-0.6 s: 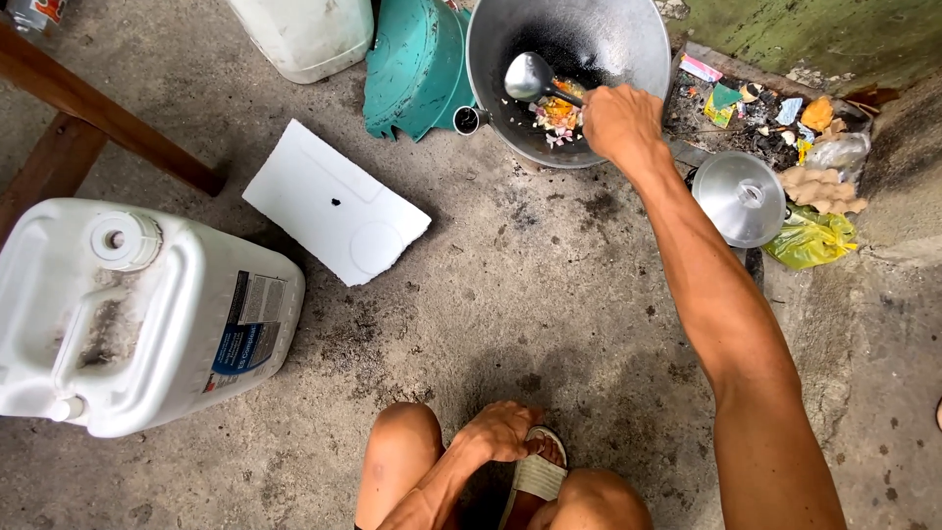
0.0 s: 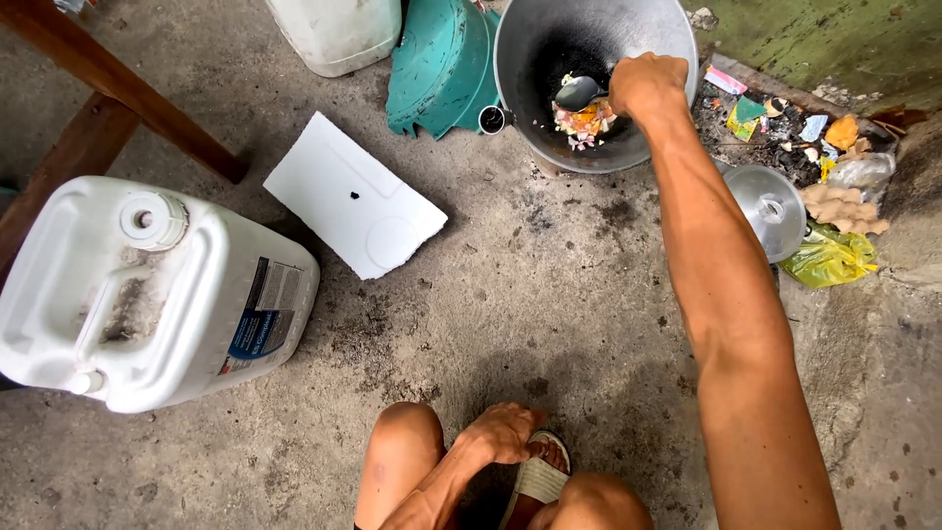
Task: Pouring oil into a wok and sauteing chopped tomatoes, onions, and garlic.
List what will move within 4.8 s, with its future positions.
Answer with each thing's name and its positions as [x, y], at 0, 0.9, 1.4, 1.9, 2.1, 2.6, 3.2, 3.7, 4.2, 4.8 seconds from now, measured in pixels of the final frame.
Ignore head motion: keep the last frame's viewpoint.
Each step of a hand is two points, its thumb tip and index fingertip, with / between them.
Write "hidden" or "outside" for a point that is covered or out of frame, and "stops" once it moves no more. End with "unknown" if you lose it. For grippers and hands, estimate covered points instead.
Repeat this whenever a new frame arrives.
metal cooking spoon: [592, 91] [590, 89] [586, 89] [613, 115] [618, 138] [643, 136] [635, 108] [643, 123] [623, 113] [656, 105]
left hand: [532, 453]/[529, 429] [542, 452]/[550, 424] [545, 452]/[549, 424] [533, 455]/[547, 427] [534, 453]/[541, 427] [538, 452]/[547, 422] [535, 457]/[547, 428] [538, 459]/[544, 428] [542, 455]/[548, 425] [549, 459]/[538, 438]
right hand: [627, 102]/[634, 99] [624, 89]/[627, 73] [620, 90]/[624, 84] [649, 145]/[648, 142] [681, 165]/[675, 152] [712, 165]/[701, 146] [672, 155]/[664, 142] [693, 175]/[686, 154] [664, 171]/[657, 150] [691, 193]/[694, 167]

